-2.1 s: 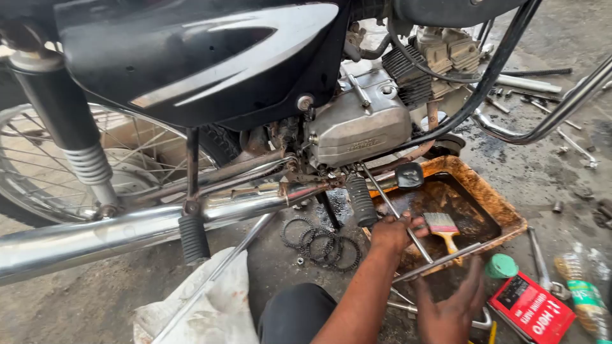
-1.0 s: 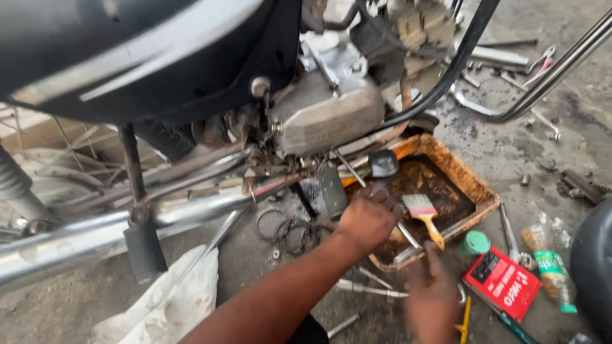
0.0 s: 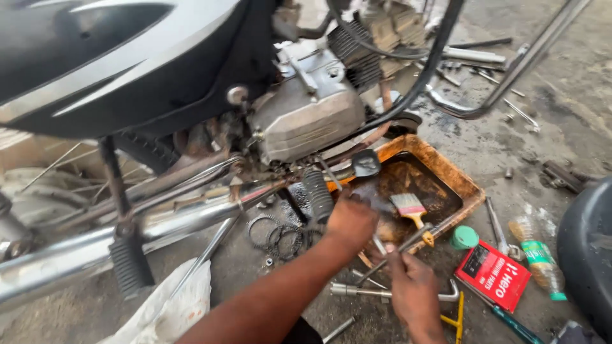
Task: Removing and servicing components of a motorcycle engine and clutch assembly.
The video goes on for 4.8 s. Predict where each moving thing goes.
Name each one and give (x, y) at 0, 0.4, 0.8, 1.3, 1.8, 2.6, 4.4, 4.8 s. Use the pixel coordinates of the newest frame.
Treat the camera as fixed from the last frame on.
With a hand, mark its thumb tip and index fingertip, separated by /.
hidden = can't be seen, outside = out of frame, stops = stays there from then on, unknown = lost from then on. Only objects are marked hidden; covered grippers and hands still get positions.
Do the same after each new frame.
steel T-handle socket wrench: (375, 239) (374, 238) (374, 232) (367, 241) (395, 229) (367, 170) hidden (378, 178)
left hand: (367, 219)/(365, 218) (361, 219)/(357, 220) (363, 212)/(358, 216) (359, 221)/(356, 214) (389, 201)/(385, 192) (360, 120)/(359, 104) (572, 211)/(523, 208) (367, 107)/(328, 98)
right hand: (389, 249)/(380, 256) (402, 237)/(378, 248) (396, 254)/(420, 225) (369, 255)/(376, 228) unknown

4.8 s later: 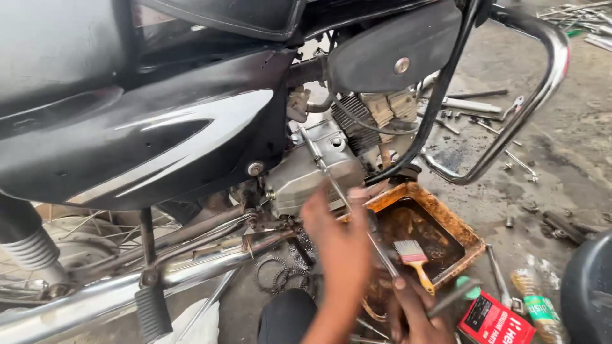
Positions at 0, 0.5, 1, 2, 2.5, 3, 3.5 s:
steel T-handle socket wrench: (373, 241) (353, 230) (365, 223) (399, 215) (392, 180) (403, 219) (409, 243)
left hand: (359, 193)/(326, 181) (368, 203)/(352, 194) (565, 233)/(530, 231) (390, 193)/(388, 184) (375, 204)/(432, 195) (473, 189)/(476, 185) (405, 225)/(402, 222)
right hand: (404, 288)/(381, 281) (381, 271)/(377, 253) (403, 269)/(392, 261) (412, 250)/(409, 225) unknown

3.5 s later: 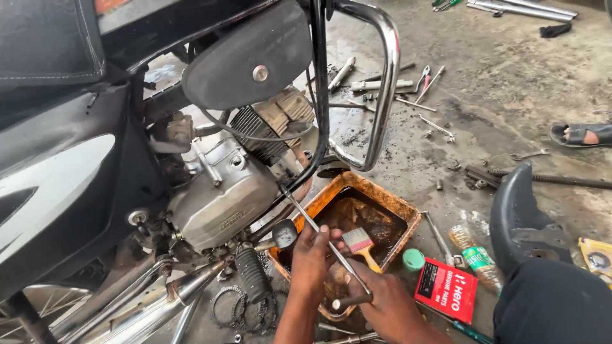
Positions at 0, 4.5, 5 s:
steel T-handle socket wrench: (331, 246) outside outside
right hand: (353, 282)/(342, 253) (244, 307)/(228, 291) (236, 312)/(221, 295)

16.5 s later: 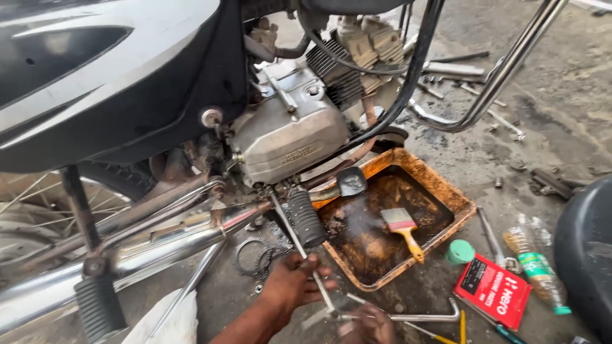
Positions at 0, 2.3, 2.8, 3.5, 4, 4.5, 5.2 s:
steel T-handle socket wrench: (302, 253) (310, 242) (311, 248) (314, 266) (310, 252) (317, 273) (289, 254)
left hand: (314, 258)/(319, 262) (325, 249)/(327, 249) (323, 251)/(324, 251) (321, 255)/(322, 255) (318, 272)/(327, 256) (320, 265)/(321, 258) (307, 295)/(335, 289)

